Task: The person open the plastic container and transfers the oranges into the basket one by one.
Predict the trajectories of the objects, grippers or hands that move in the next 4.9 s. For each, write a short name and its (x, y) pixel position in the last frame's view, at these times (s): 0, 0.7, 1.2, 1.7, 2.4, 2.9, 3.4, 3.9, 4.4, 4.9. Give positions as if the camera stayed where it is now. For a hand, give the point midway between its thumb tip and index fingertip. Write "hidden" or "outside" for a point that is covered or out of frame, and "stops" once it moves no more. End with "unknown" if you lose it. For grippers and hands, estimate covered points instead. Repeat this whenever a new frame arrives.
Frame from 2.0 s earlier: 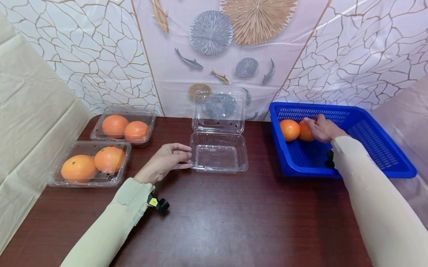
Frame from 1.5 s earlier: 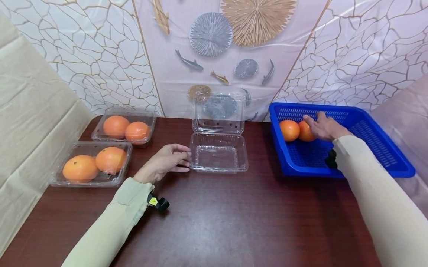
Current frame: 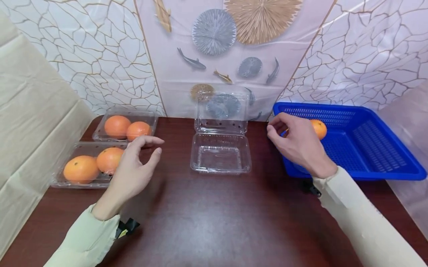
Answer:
left hand: (167, 145) (131, 149) (106, 143) (93, 144) (61, 144) (55, 144) (65, 152) (70, 156) (69, 157) (62, 157)
right hand: (271, 127) (230, 136) (201, 142) (181, 149) (161, 160) (153, 164) (145, 169) (133, 170) (129, 172) (129, 172)

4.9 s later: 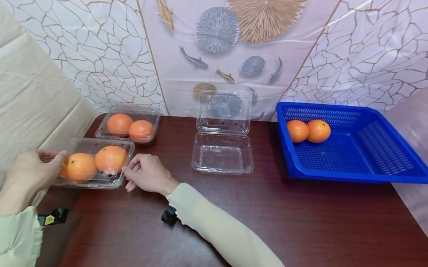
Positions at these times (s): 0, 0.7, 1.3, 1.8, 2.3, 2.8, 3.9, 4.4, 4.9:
clear plastic clamshell container: (93, 163) (109, 156) (123, 156) (138, 154) (155, 151) (174, 147) (211, 143) (221, 142) (224, 144)
orange: (111, 159) (127, 151) (141, 150) (156, 149) (173, 146) (191, 143) (225, 138) (234, 137) (237, 140)
orange: (80, 167) (94, 162) (107, 161) (123, 160) (140, 157) (160, 152) (196, 146) (207, 144) (211, 147)
left hand: (65, 155) (80, 150) (96, 149) (111, 147) (127, 145) (144, 141) (182, 137) (193, 134) (197, 138)
right hand: (130, 171) (148, 163) (164, 162) (179, 160) (196, 157) (213, 152) (246, 147) (255, 147) (258, 150)

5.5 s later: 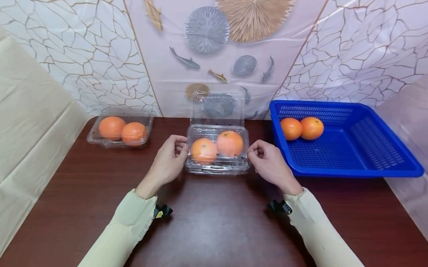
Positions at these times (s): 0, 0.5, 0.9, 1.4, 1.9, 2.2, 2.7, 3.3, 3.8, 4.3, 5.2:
clear plastic clamshell container: (217, 149) (216, 151) (216, 153) (216, 154) (216, 154) (216, 154) (216, 154) (216, 155) stops
orange: (204, 151) (203, 154) (203, 156) (204, 157) (204, 158) (204, 157) (203, 157) (203, 159) (203, 159) stops
left hand: (192, 143) (191, 147) (191, 149) (191, 151) (194, 155) (197, 159) (197, 164) (198, 167) (198, 168) (197, 170) (198, 174)
right hand: (253, 153) (251, 156) (250, 158) (250, 158) (249, 158) (246, 160) (243, 160) (242, 159) (242, 161) (242, 172) (242, 175)

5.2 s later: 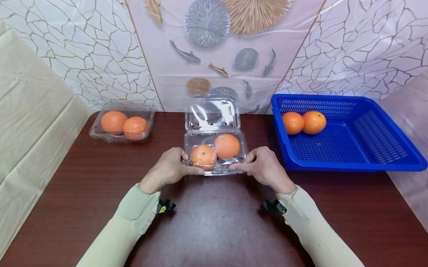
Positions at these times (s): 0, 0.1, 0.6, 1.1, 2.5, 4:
clear plastic clamshell container: (215, 152) (215, 152) (217, 151) (217, 148) (216, 141) (215, 139)
left hand: (199, 169) (199, 169) (197, 171) (200, 170) (191, 154) (192, 156)
right hand: (243, 169) (242, 169) (242, 171) (244, 170) (246, 154) (226, 148)

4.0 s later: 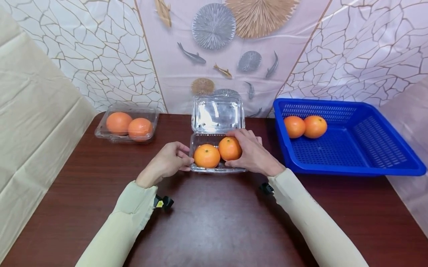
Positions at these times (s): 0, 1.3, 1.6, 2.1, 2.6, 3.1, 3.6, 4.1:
orange: (230, 148) (232, 145) (235, 145) (247, 142) (264, 132) (283, 126) (301, 124) (305, 131)
right hand: (229, 150) (230, 146) (233, 147) (245, 143) (264, 133) (283, 127) (299, 125) (304, 132)

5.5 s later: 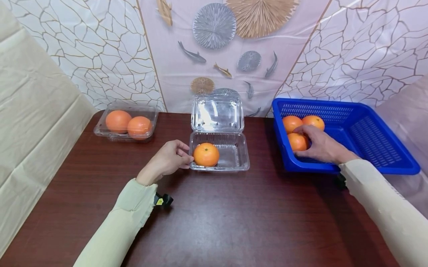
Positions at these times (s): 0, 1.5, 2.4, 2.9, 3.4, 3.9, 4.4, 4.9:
orange: (297, 142) (302, 153) stops
right hand: (296, 143) (295, 131) (265, 136) (247, 142) (231, 147) (219, 151) (212, 152) (208, 153)

